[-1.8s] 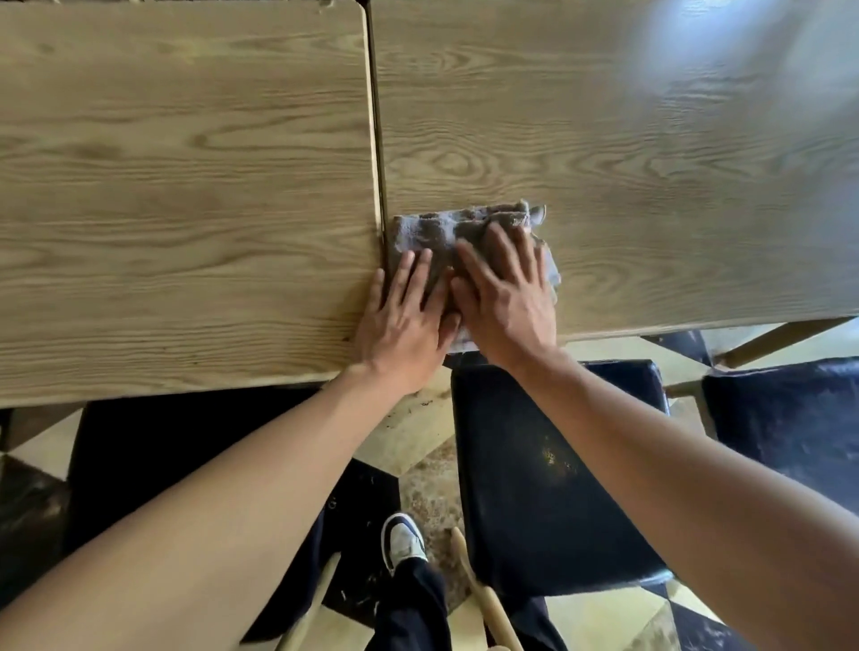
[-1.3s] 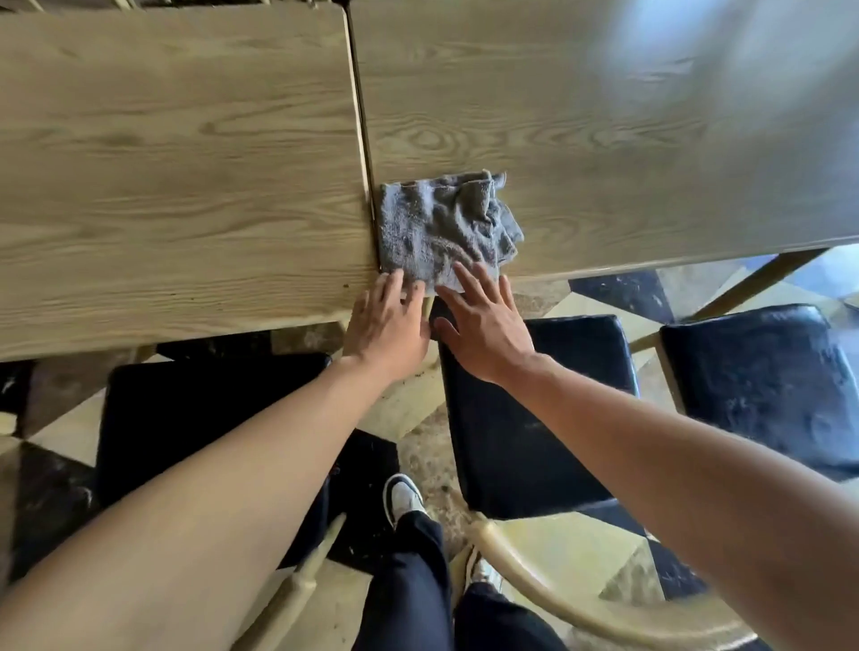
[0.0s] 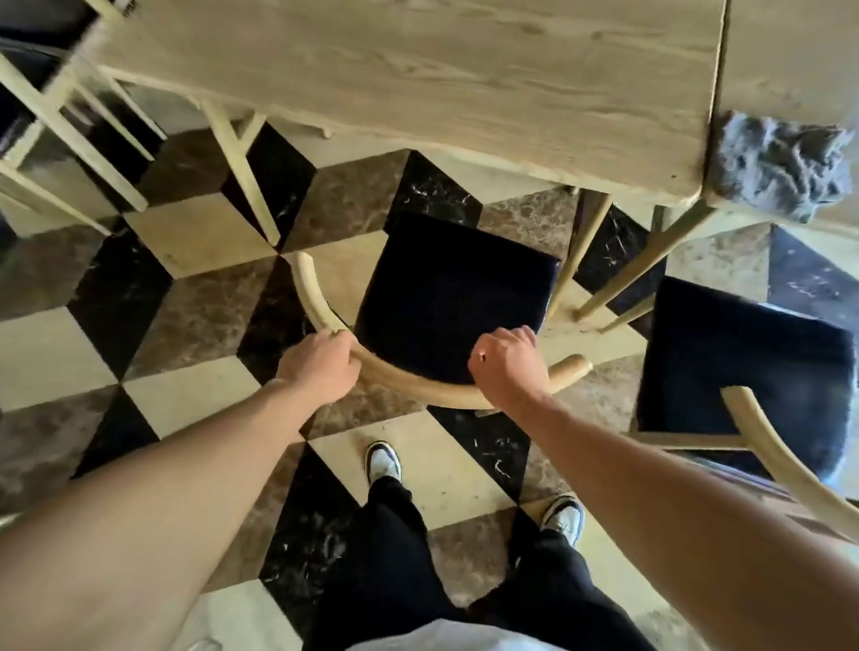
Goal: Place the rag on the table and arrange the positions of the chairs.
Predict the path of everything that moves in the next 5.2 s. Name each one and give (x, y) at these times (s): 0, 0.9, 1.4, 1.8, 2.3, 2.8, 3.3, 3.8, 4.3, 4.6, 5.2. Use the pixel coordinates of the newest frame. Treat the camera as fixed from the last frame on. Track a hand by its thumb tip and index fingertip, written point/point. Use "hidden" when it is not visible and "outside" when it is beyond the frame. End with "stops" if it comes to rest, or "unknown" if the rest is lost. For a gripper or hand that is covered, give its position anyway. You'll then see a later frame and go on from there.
wooden chair with black seat: (454, 306) (449, 305) (453, 279) (470, 253) (477, 252) (475, 252) (476, 249) (501, 240) stops
left hand: (355, 352)/(352, 347) (332, 295)/(312, 300) (345, 256)/(325, 260) (383, 193)/(368, 196) (398, 192)/(383, 192) (399, 183)/(384, 185) (397, 153)/(390, 196) (649, 334)/(612, 352) (819, 432)/(754, 446) (789, 438)/(749, 439) (784, 443)/(729, 437)
right hand: (479, 356)/(477, 357) (516, 374)/(527, 383) (528, 334)/(537, 334) (563, 257)/(569, 257) (575, 245)/(584, 247) (576, 238)/(582, 240) (587, 216)/(586, 237) (729, 391)/(735, 386) outside outside outside

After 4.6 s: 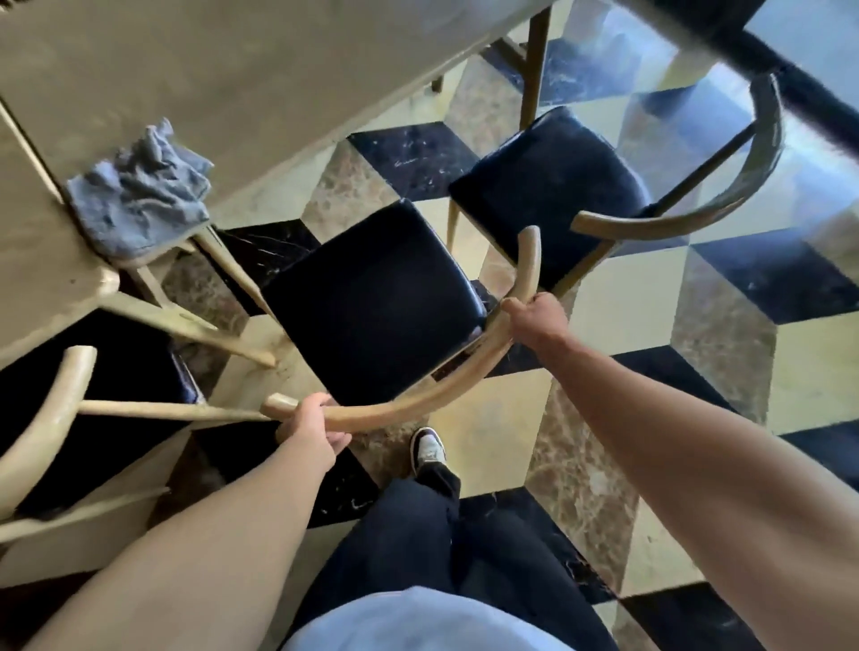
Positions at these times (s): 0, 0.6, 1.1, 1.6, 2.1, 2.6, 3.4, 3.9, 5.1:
wooden chair with black seat: (376, 309) (381, 307) (380, 282) (351, 249) (345, 243) (342, 243) (346, 219) stops
wooden chair with black seat: (553, 195) (553, 195) (553, 195) (553, 195) (553, 195) (553, 195) (553, 195) (661, 141) (638, 130)
left hand: (331, 394)/(325, 412) (336, 397)/(321, 419) (323, 349)/(305, 374) (266, 266)/(253, 289) (259, 255)/(247, 266) (258, 256)/(247, 273) (440, 219)/(433, 250) (619, 192)/(597, 227) (632, 214)/(611, 234)
right hand: (507, 298)/(522, 303) (501, 289)/(511, 284) (492, 243)/(499, 240) (432, 177)/(437, 171) (411, 158)/(409, 150) (413, 164)/(411, 157) (539, 159)/(534, 163) (771, 158)/(757, 159) (736, 133)/(726, 141)

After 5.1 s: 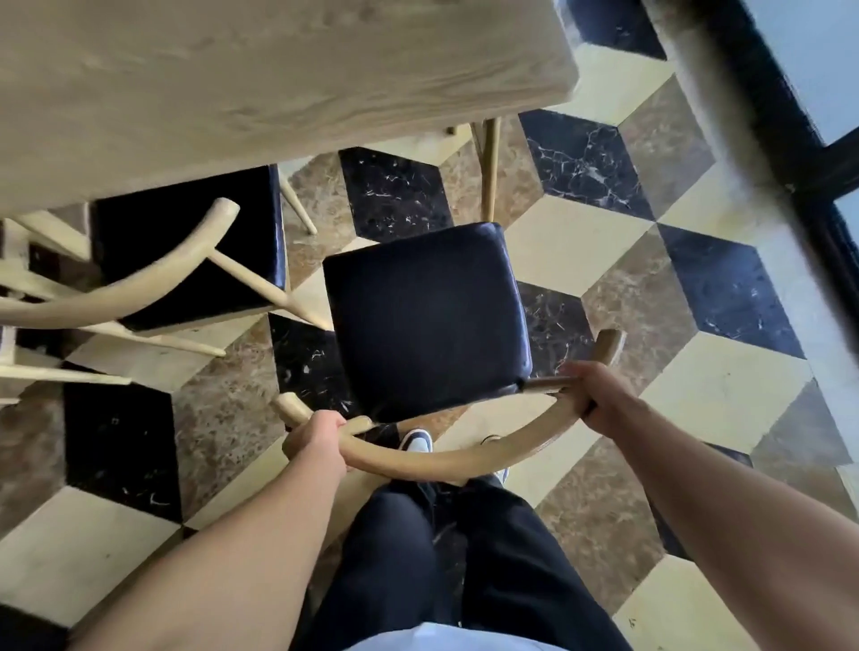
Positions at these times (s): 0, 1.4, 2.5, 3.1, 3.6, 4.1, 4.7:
wooden chair with black seat: (188, 252) (188, 252) (188, 252) (188, 252) (188, 252) (188, 252) (171, 271)
wooden chair with black seat: (427, 325) (409, 242) (404, 234) (405, 229) (406, 221) stops
left hand: (346, 420)/(329, 426) (306, 224)/(291, 234) (304, 214)/(285, 221) (299, 198)/(284, 215) (252, 240)/(258, 270) (18, 296)/(41, 315) outside
right hand: (559, 374)/(565, 371) (505, 196)/(506, 184) (498, 183)/(502, 181) (499, 168)/(508, 182) (437, 202)/(443, 234) (221, 230)/(249, 248) (149, 238)/(176, 250)

